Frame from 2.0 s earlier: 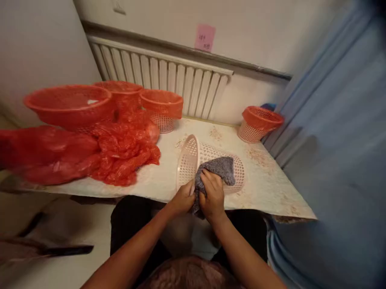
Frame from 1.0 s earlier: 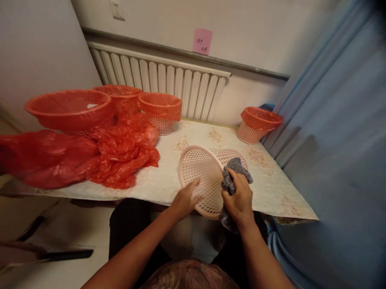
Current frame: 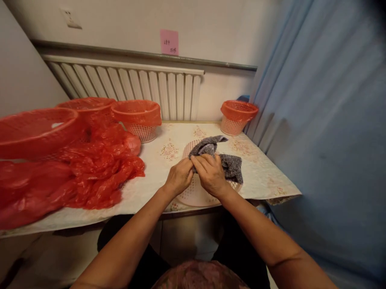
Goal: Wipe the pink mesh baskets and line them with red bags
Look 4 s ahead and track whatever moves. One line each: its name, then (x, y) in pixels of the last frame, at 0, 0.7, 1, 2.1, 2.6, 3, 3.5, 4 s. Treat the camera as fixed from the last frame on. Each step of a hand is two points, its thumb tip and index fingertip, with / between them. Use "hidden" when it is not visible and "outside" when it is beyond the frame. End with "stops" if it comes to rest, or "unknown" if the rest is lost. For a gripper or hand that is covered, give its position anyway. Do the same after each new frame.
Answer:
pink mesh basket: (205, 173) (203, 169) (202, 171) (186, 172) (188, 175) (191, 173) stops
gray cleaning cloth: (218, 159) (230, 166) (224, 196) (215, 181) (218, 168) (215, 164) (217, 216) (210, 187)
left hand: (192, 168)/(196, 167) (189, 175)/(192, 173) (179, 179)/(182, 176) (162, 176)/(171, 165) (163, 179)/(164, 167) (169, 179)/(176, 167) (163, 182)/(167, 169) (169, 194)/(166, 178)
right hand: (198, 167)/(190, 157) (232, 173)/(230, 167) (231, 183)/(233, 181) (216, 177)/(217, 173) (217, 168)/(215, 166) (215, 171)/(213, 167) (219, 200)/(220, 199) (219, 176)/(219, 174)

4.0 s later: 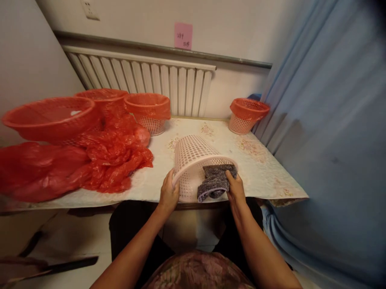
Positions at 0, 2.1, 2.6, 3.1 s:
gray cleaning cloth: (216, 181) hidden (196, 182) (209, 182)
left hand: (177, 183)/(175, 168) (185, 192)/(185, 173) stops

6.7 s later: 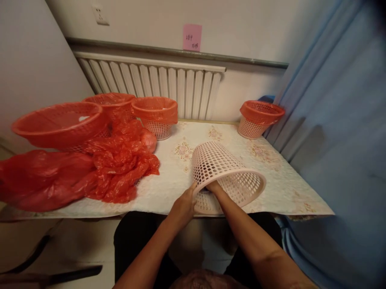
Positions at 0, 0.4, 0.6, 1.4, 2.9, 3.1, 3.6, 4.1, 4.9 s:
pink mesh basket: (223, 176) (219, 176) (218, 178) (222, 178) (202, 181) (207, 186) (200, 183) (202, 180) (202, 171)
gray cleaning cloth: (207, 183) (252, 208) (263, 190) (256, 180) (237, 195) (248, 190) (236, 200) (234, 223) (240, 174)
left hand: (193, 202)/(197, 181) (195, 200)/(198, 179) (196, 199)/(199, 180) (194, 201)/(198, 181) (175, 184)/(167, 170) (191, 199)/(192, 190) (222, 184)/(220, 179) (213, 177)/(212, 174) (202, 193)/(199, 177)
right hand: (201, 174)/(200, 172) (261, 198)/(257, 188) (254, 203)/(247, 193) (259, 185)/(256, 179) (241, 194)/(245, 190) (248, 189)/(255, 183) (227, 204)/(230, 194) (243, 213)/(239, 208) (240, 166)/(244, 166)

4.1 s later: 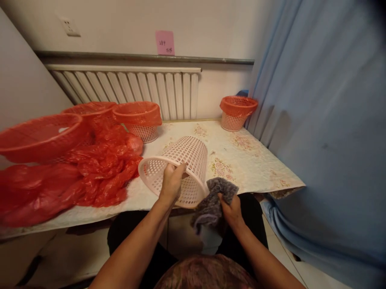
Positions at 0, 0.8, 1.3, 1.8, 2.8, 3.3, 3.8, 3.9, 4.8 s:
pink mesh basket: (178, 169) (181, 162) (187, 162) (190, 163) (193, 165) (191, 164) stops
gray cleaning cloth: (213, 203) (218, 162) (216, 164) (183, 157) (181, 159) (200, 157) (212, 157) (195, 158) (220, 159)
left hand: (187, 164)/(187, 163) (183, 182)/(180, 168) (183, 181)/(185, 173) (181, 183)/(183, 173) (179, 177)/(182, 171) (181, 186)/(182, 182) (185, 183)/(186, 180) (185, 182)/(186, 178) (183, 190)/(186, 186)
right hand: (220, 193)/(218, 190) (216, 154)/(221, 154) (216, 150)/(215, 151) (182, 168)/(175, 167) (180, 177)/(169, 170) (204, 164)/(195, 157) (208, 165)/(202, 160) (194, 171)/(185, 164) (218, 165)/(215, 161)

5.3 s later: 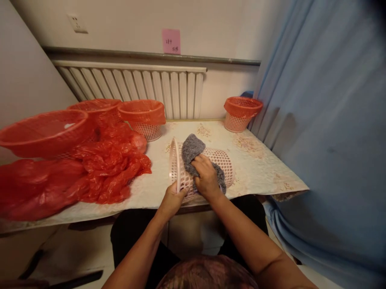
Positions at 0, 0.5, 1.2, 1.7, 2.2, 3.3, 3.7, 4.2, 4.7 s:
gray cleaning cloth: (198, 159) (229, 165) (195, 159) (229, 168) (191, 162) (202, 163) (200, 161) (230, 169) (193, 164)
left hand: (190, 187)/(190, 184) (191, 183)/(190, 180) (188, 191)/(189, 187) (190, 189)/(191, 185) (191, 182)/(192, 176) (194, 190)/(196, 184) (190, 199)/(191, 195) (189, 193)/(191, 188) (191, 189)/(193, 186)
right hand: (200, 174)/(189, 163) (227, 170)/(223, 166) (195, 177)/(184, 170) (232, 167)/(228, 161) (188, 184)/(177, 173) (197, 183)/(188, 172) (199, 180)/(189, 169) (232, 168)/(229, 162) (189, 185)/(179, 171)

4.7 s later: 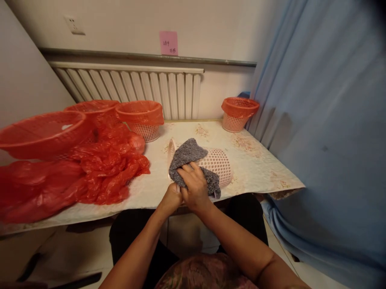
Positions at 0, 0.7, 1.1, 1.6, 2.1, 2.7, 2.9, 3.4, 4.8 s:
gray cleaning cloth: (191, 163) (228, 166) (219, 162) (207, 160) (232, 169) (195, 161) (209, 160) (227, 165) (213, 163)
left hand: (189, 188)/(191, 184) (186, 197)/(189, 191) (190, 196)/(194, 191) (191, 195)/(193, 188) (188, 199)/(192, 194) (192, 196)/(194, 191) (189, 197)/(192, 191) (188, 196)/(193, 190) (192, 193)/(195, 188)
right hand: (187, 183)/(177, 170) (229, 167)/(227, 159) (211, 169)/(207, 161) (203, 173)/(196, 162) (233, 167)/(231, 164) (190, 180)/(180, 166) (207, 173)/(200, 161) (225, 169)/(223, 164) (205, 179)/(198, 170)

